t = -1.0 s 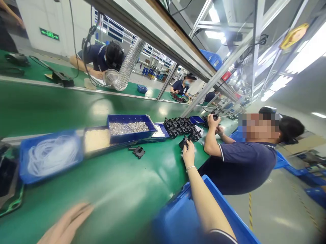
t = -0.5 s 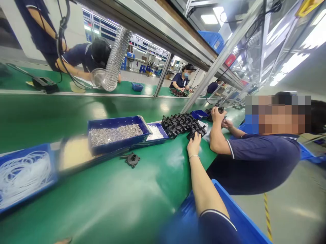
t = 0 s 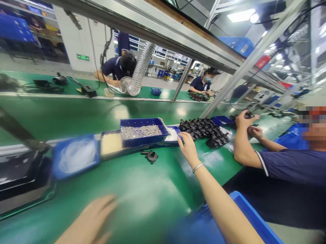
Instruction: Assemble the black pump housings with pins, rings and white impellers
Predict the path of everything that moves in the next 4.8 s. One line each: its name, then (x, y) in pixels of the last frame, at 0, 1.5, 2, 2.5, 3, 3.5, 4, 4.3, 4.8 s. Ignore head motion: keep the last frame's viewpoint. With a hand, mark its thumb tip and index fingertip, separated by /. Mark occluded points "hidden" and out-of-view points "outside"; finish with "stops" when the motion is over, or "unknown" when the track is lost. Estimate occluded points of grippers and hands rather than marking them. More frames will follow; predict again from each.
black pump cover with spout: (152, 157) (152, 157) (152, 157) (152, 157) (152, 157) (152, 157) (152, 157) (152, 157) (128, 166)
small white pin: hidden (154, 150) (95, 188) (91, 193) (86, 197) (81, 203) (82, 203) (98, 189) (123, 166)
left hand: (107, 229)/(118, 207) (100, 179)/(103, 186) (83, 202)/(91, 196) (85, 201)/(87, 200) (79, 198)/(83, 196) (76, 196)/(79, 209) (81, 198)/(77, 211) (85, 219)/(90, 200) (92, 222)/(95, 183)
right hand: (178, 139)/(178, 135) (157, 145)/(155, 147) (97, 181)/(99, 181) (98, 187)/(97, 188) (93, 196)/(90, 197) (91, 203)/(82, 205) (89, 208)/(80, 209) (102, 189)/(101, 193) (122, 172)/(124, 170)

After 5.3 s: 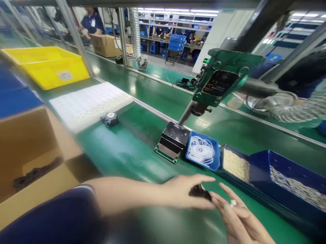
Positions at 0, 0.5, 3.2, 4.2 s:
black pump cover with spout: (200, 192) (193, 184) (203, 206) (181, 174)
black pump body with white impeller: (110, 120) (110, 120) (115, 125) (169, 182)
small white pin: (229, 204) (205, 196) hidden hidden
left hand: (213, 207)/(214, 181) (197, 170)/(207, 181) (117, 134)/(123, 120) (171, 196)/(178, 161)

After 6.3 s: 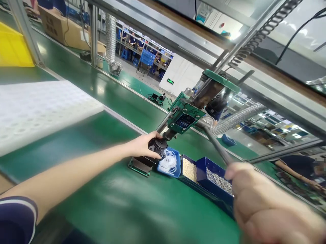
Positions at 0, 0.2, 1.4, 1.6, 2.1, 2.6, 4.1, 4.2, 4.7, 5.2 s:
black pump cover with spout: (160, 144) (160, 143) (174, 216) (174, 217) (173, 216) (173, 216) (172, 219) (172, 218) (173, 213) (168, 217)
black pump body with white impeller: (157, 151) (156, 149) (170, 222) (171, 224) (169, 226) (170, 226) (168, 229) (168, 228) (168, 220) (166, 225)
left hand: (160, 159)/(161, 139) (160, 159)/(161, 140) (169, 234)/(177, 214) (169, 233)/(179, 213) (166, 230)/(180, 212) (166, 230)/(179, 211) (166, 235)/(175, 215) (166, 234)/(176, 213) (169, 235)/(177, 195) (168, 239)/(172, 186)

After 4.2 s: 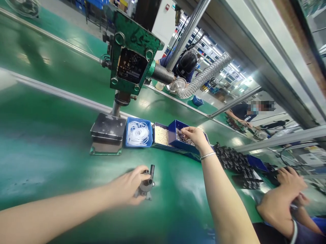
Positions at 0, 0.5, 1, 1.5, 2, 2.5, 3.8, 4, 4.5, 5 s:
black pump cover with spout: (147, 183) (146, 181) (142, 186) (141, 184) (144, 182) (144, 182) (147, 185) (147, 181) stops
left hand: (142, 197)/(150, 179) (144, 200)/(147, 165) (143, 202)/(143, 157) (143, 202)/(143, 158) (144, 202)/(144, 159) (144, 201)/(143, 159) (143, 200)/(151, 177) stops
right hand: (180, 129)/(182, 133) (154, 167)/(152, 169) (137, 180)/(136, 183) (137, 179)/(139, 186) (144, 170)/(139, 166) (151, 171)/(148, 169) (182, 129)/(184, 131) (169, 161)/(168, 163) (147, 197)/(141, 194) (148, 202)/(138, 192)

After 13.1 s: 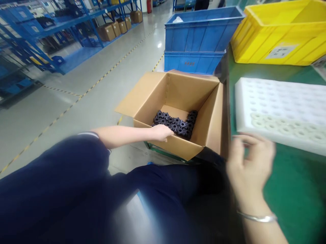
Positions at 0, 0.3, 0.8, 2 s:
open cardboard box of black parts: (175, 115) (173, 117) (175, 123) (172, 116)
left hand: (165, 142)/(168, 138) (166, 147)/(168, 142) (174, 116)/(172, 117) (146, 91)/(145, 83)
right hand: (236, 142)/(232, 137) (193, 141)/(193, 137) (188, 153)/(191, 146) (196, 145)/(191, 137)

